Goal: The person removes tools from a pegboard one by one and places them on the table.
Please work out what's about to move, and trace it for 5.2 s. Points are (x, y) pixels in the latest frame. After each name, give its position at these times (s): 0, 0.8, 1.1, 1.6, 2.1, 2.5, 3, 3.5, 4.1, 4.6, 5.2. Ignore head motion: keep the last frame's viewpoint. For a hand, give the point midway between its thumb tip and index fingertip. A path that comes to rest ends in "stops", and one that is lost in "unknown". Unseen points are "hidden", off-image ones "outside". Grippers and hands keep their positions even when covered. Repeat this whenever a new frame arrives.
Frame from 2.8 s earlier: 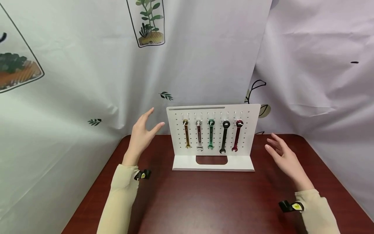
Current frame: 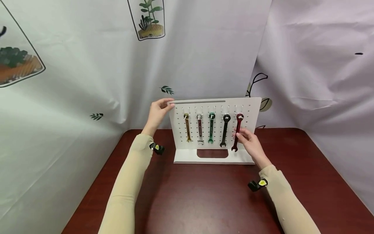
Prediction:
red wrench: (237, 133) (239, 134) (240, 136) (245, 138) (256, 146) (261, 156) (263, 166) (262, 169) (262, 170) stops
right hand: (234, 131) (236, 133) (237, 134) (242, 138) (255, 145) (260, 154) (261, 166) (260, 168) (260, 169) stops

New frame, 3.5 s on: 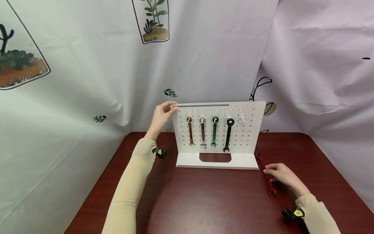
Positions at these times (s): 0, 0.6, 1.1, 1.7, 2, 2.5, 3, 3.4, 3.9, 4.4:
right hand: (264, 173) (265, 174) (266, 176) (266, 175) (266, 175) (265, 172) (255, 162) (248, 152) (236, 139) (230, 130)

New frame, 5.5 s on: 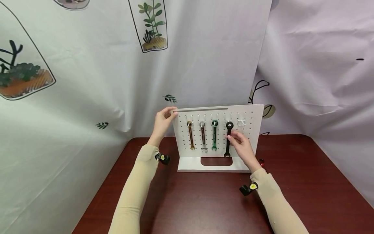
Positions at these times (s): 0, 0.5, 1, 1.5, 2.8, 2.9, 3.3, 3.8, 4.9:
black wrench: (228, 139) (228, 139) (228, 139) (228, 139) (231, 142) (232, 142) (243, 141) (257, 142) (277, 158)
right hand: (227, 135) (227, 134) (227, 134) (227, 133) (229, 137) (231, 138) (242, 136) (256, 137) (276, 150)

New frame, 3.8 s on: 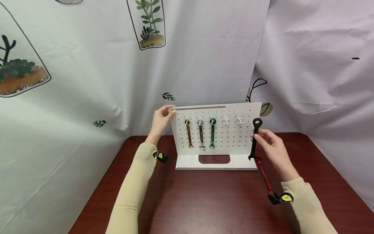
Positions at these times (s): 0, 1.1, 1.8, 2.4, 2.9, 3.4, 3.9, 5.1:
black wrench: (255, 140) (274, 156) (276, 169) (277, 180) stops
right hand: (254, 135) (273, 148) (273, 159) (273, 170) (273, 172) stops

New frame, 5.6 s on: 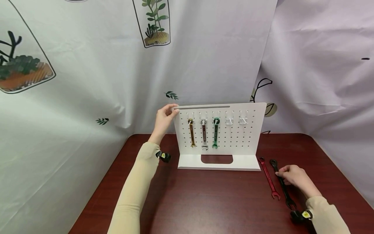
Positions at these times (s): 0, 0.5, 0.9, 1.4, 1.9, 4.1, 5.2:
right hand: (279, 175) (279, 175) (280, 165) (265, 153) (247, 146) (214, 131) (214, 130)

